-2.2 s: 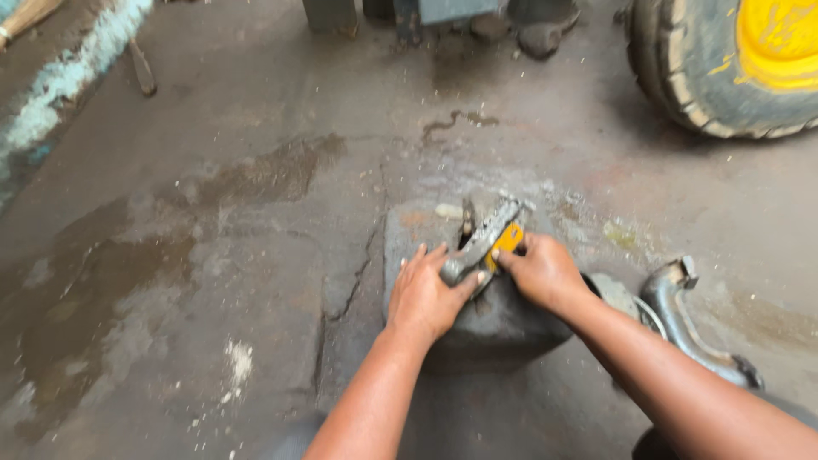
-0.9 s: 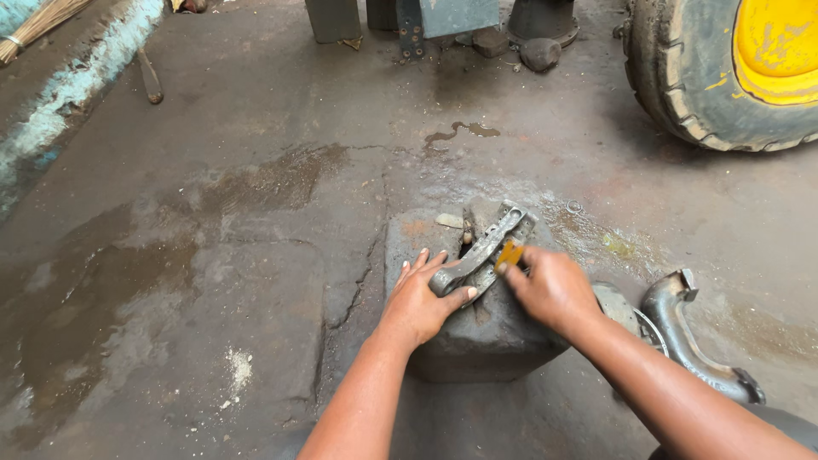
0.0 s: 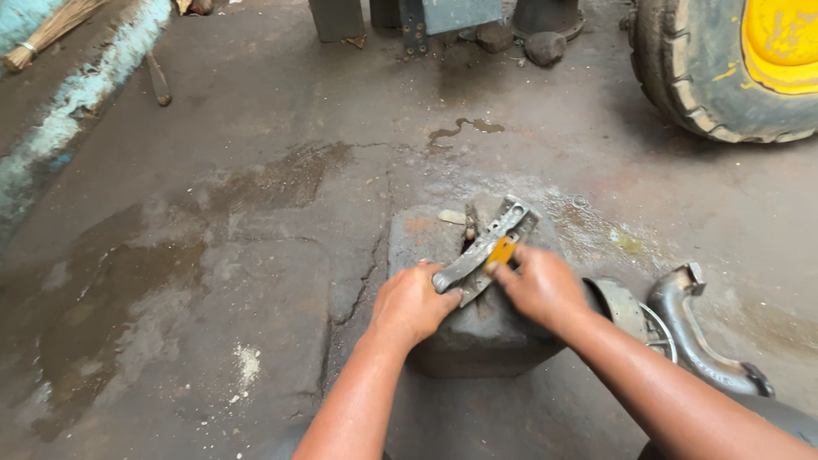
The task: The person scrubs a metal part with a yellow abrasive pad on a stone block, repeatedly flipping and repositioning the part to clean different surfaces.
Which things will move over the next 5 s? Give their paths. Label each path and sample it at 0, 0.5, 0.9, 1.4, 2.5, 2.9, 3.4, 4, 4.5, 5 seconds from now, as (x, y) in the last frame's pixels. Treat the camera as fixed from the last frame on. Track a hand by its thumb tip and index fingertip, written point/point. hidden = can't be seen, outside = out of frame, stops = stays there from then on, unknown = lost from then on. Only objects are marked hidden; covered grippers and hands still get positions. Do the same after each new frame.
flat yellow abrasive tool: (501, 253) (489, 265) (493, 266) (491, 271) (502, 262) (507, 264) (496, 263) (484, 268) (491, 268) (483, 279)
right hand: (491, 268)/(500, 264) (484, 278)/(489, 272) (486, 279)/(494, 273) (483, 283)/(490, 276) (496, 275)/(504, 269) (499, 275)/(507, 273) (490, 275)/(493, 267) (482, 280)/(495, 278) (487, 280)/(493, 271) (481, 293)/(492, 287)

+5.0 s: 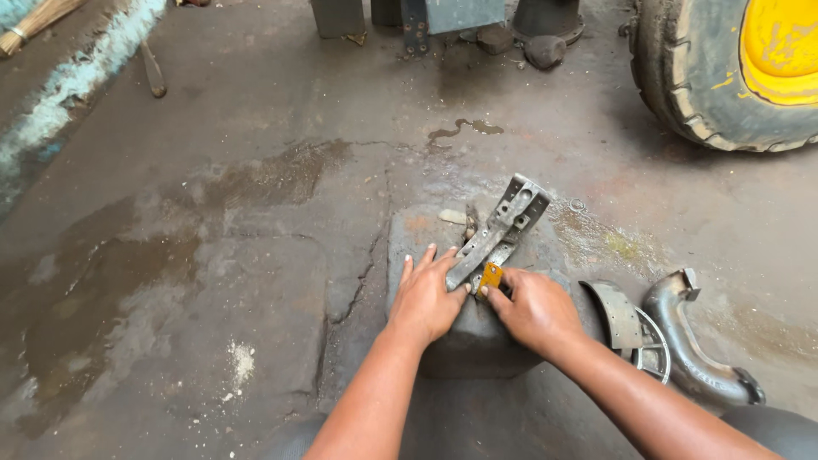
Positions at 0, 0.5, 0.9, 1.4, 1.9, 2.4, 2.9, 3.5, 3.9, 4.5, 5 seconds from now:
flat yellow abrasive tool: (489, 279) (494, 265) (498, 254) (499, 255) (490, 259) (493, 257) (505, 256) (492, 261) stops
right hand: (488, 293)/(498, 287) (492, 270)/(495, 261) (494, 264)/(501, 260) (497, 266)/(508, 263) (493, 273)/(501, 269) (491, 268)/(512, 269) (501, 268)/(514, 269) (490, 274)/(497, 272) (489, 271)/(498, 268) stops

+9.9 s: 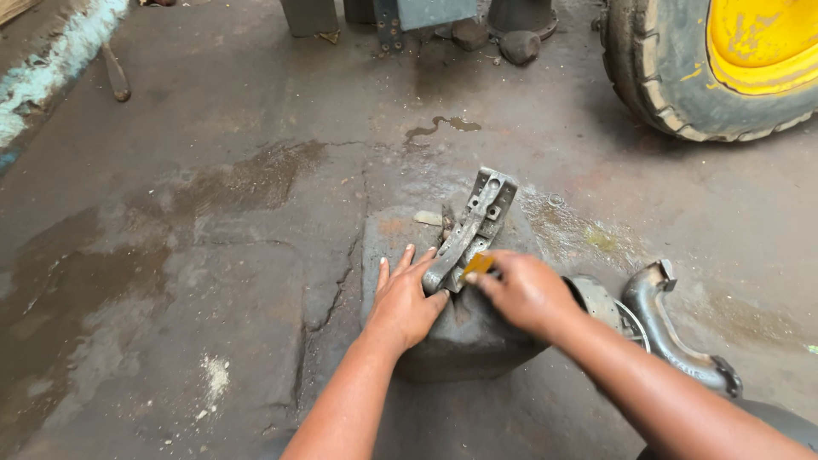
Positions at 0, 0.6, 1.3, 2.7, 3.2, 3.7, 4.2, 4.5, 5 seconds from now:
flat yellow abrasive tool: (477, 266) (507, 229) (496, 222) (483, 248) (481, 249) (490, 242) (491, 231) (478, 241) (474, 252)
left hand: (445, 294)/(440, 254) (455, 295)/(435, 259) (461, 283)/(445, 251) stops
right hand: (470, 279)/(479, 269) (496, 234)/(497, 229) (488, 228)/(494, 222) (473, 256)/(469, 248) (473, 258)/(471, 253) (480, 248)/(479, 236) (484, 242)/(493, 241) (471, 251)/(476, 237) (469, 259)/(466, 261)

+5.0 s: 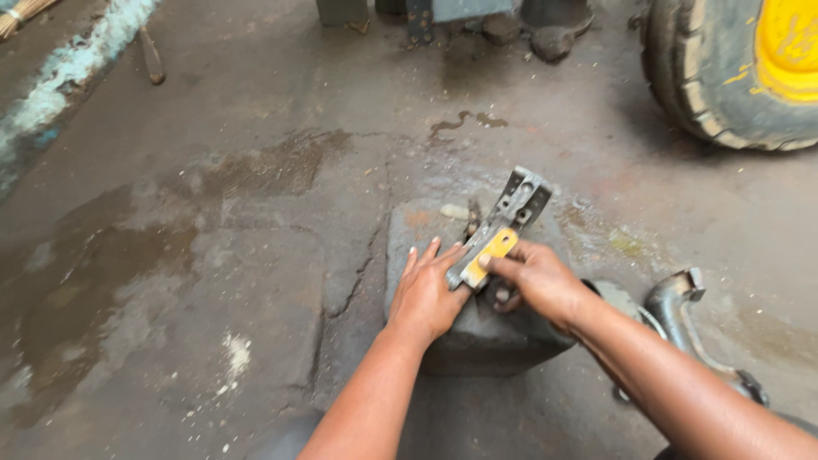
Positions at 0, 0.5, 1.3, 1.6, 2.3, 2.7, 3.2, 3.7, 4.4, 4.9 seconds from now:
grey metal brake shoe: (498, 226) (497, 229) (500, 223) (503, 220) (498, 218) (495, 202) (486, 203) (486, 207) (493, 219) (490, 224)
flat yellow abrasive tool: (491, 254) (507, 240) (489, 225) (492, 227) (495, 215) (474, 214) (460, 216) (460, 220) (477, 220) (476, 224)
left hand: (473, 287)/(465, 248) (476, 288)/(464, 248) (477, 283)/(463, 246) (483, 281)/(463, 241) (480, 274)/(462, 237) (475, 272)/(456, 234) (465, 269)/(446, 233) (469, 269)/(448, 234) (473, 278)/(452, 243) (473, 282)/(456, 246)
right hand: (486, 262)/(482, 264) (494, 239)/(492, 234) (488, 243)/(500, 239) (487, 241)/(491, 224) (489, 230)/(503, 226) (470, 231)/(484, 221) (461, 232)/(476, 221) (463, 235)/(476, 227) (470, 244)/(481, 236) (471, 241)/(483, 236)

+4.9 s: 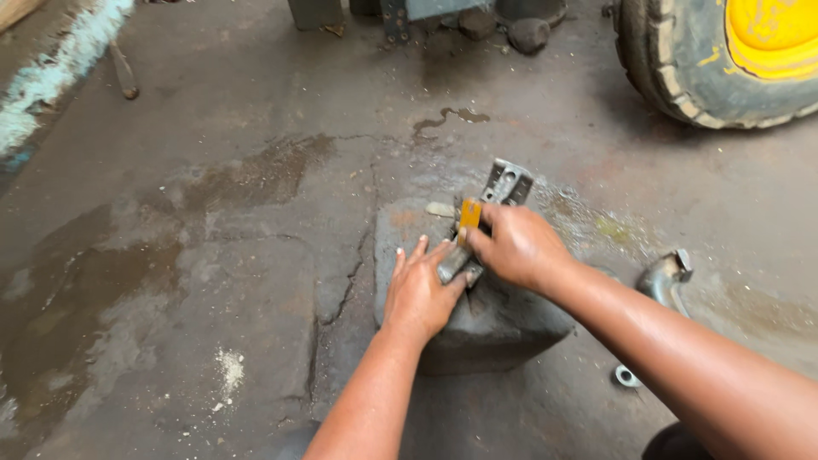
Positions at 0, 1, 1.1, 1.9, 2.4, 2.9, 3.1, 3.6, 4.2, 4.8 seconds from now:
flat yellow abrasive tool: (469, 217) (478, 220) (472, 211) (449, 230) (453, 225) (460, 217) (467, 215) (474, 235) (475, 238) (482, 248)
right hand: (465, 235)/(478, 230) (473, 233)/(489, 230) (473, 233)/(486, 227) (464, 245)/(459, 231) (464, 239)/(465, 226) (462, 236)/(475, 225) (467, 235)/(478, 229) (469, 240)/(468, 240) (474, 247)/(477, 241) (476, 259)/(472, 254)

